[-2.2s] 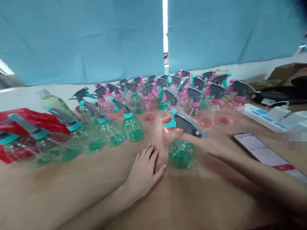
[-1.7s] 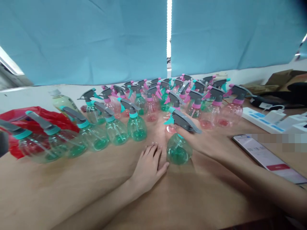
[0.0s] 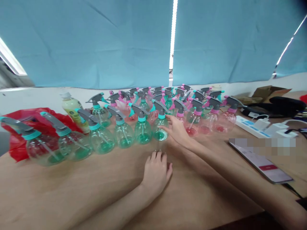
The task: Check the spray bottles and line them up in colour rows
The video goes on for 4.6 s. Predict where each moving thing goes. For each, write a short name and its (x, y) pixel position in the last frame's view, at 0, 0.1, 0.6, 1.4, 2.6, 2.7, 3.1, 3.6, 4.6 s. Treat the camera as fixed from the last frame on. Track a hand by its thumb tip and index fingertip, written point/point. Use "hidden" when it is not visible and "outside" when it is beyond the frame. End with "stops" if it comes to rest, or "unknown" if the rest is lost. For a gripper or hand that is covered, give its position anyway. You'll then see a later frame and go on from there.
pink spray bottle with grey head: (179, 119) (179, 119) (178, 121) (199, 148) (195, 136) (192, 135) (191, 135) (190, 136) (189, 138)
left hand: (168, 164)/(166, 156) (168, 164)/(166, 157) (172, 161)/(174, 158) (204, 166)/(191, 138) (180, 167)/(176, 150) (180, 167)/(176, 151) (181, 167)/(175, 152) (179, 165)/(174, 152) (179, 165)/(174, 153)
right hand: (159, 126)/(164, 115) (163, 127)/(167, 116) (174, 122)/(180, 113) (199, 146)/(200, 137) (186, 124)/(182, 123) (183, 123)/(181, 124) (184, 122)/(179, 121) (183, 124)/(179, 117) (182, 127)/(176, 118)

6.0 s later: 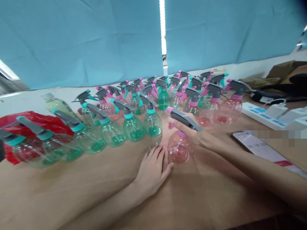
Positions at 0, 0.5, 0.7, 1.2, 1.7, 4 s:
right hand: (169, 121)/(171, 125) (170, 123)/(167, 125) (169, 123)/(165, 119) (171, 125)/(165, 122) stops

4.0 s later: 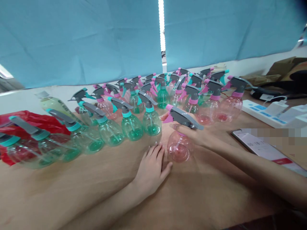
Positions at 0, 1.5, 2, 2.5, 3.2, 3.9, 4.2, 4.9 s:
right hand: (171, 125)/(162, 120) (178, 129)/(173, 122) unknown

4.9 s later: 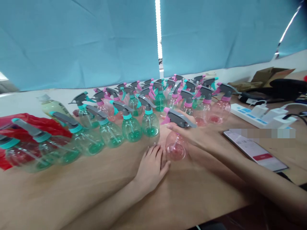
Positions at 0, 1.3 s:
pink spray bottle with grey head: (177, 137) (168, 115)
right hand: (165, 126)/(167, 120) (165, 117)/(170, 109)

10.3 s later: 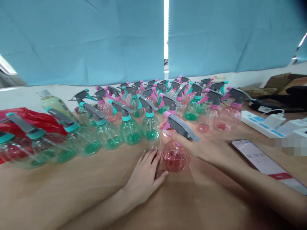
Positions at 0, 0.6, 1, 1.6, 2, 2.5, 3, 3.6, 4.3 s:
right hand: (167, 130)/(167, 132) (166, 130)/(167, 131) (168, 131)/(167, 131) (166, 132)/(162, 126) (163, 133)/(159, 124) (164, 134)/(160, 117) (171, 135)/(164, 130) (174, 139)/(164, 133) (174, 138)/(174, 136)

